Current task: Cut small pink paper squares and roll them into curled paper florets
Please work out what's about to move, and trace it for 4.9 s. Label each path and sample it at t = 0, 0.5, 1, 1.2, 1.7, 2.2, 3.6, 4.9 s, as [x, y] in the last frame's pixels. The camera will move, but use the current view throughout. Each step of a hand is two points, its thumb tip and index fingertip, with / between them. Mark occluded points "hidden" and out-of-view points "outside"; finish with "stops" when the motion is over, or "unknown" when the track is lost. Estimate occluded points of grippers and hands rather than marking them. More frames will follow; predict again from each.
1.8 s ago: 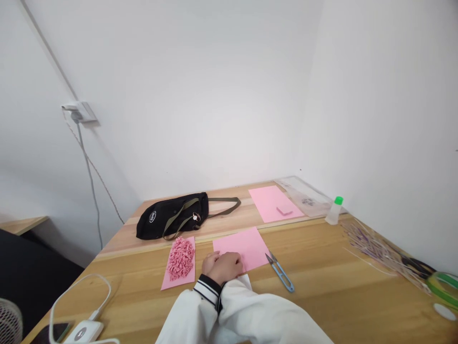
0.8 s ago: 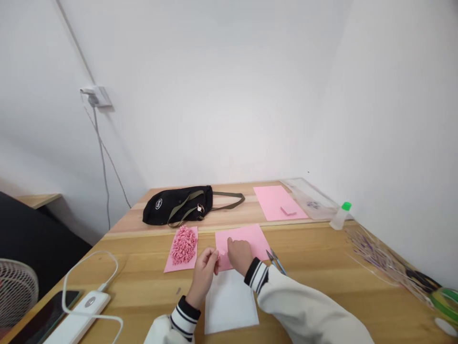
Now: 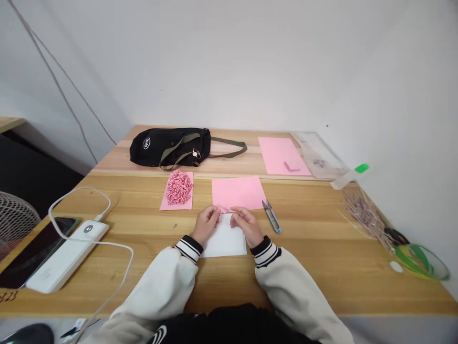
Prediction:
right hand: [234, 215]/[232, 210] [227, 220]/[227, 217] stops

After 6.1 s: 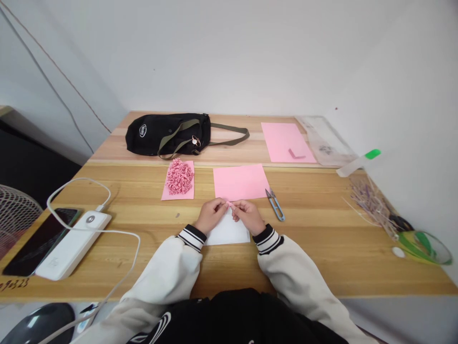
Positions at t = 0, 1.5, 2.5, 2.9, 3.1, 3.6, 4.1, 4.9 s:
left hand: [228, 205]/[227, 210] [229, 205]/[224, 212] [229, 208]/[226, 214] [231, 208]/[227, 214] [233, 208]/[227, 216] [232, 209]/[228, 217] [229, 211]/[228, 216] [226, 214]/[229, 217]

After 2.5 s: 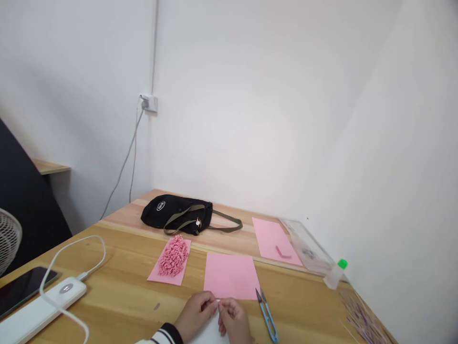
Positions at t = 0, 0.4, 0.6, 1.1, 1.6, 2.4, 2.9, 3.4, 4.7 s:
small pink paper square: [218, 301] [218, 306] [222, 306] [222, 306] [222, 307] [227, 301] stops
left hand: [217, 303]/[211, 314] [219, 304]/[212, 316] [221, 304]/[212, 318] [220, 305]/[213, 319] [215, 309]/[212, 319] [212, 313]/[213, 320] [212, 313]/[214, 319] [215, 311]/[214, 319] [216, 325]/[214, 330]

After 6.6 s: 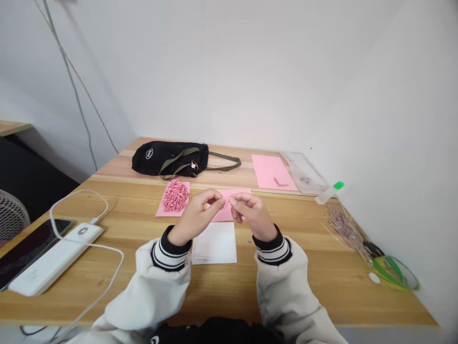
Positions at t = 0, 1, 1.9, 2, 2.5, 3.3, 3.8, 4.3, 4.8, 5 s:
small pink paper square: [228, 203] [218, 201] stops
left hand: [224, 201]/[223, 208] [218, 195]/[217, 202] stops
right hand: [230, 201]/[228, 203] [221, 198]/[222, 203] stops

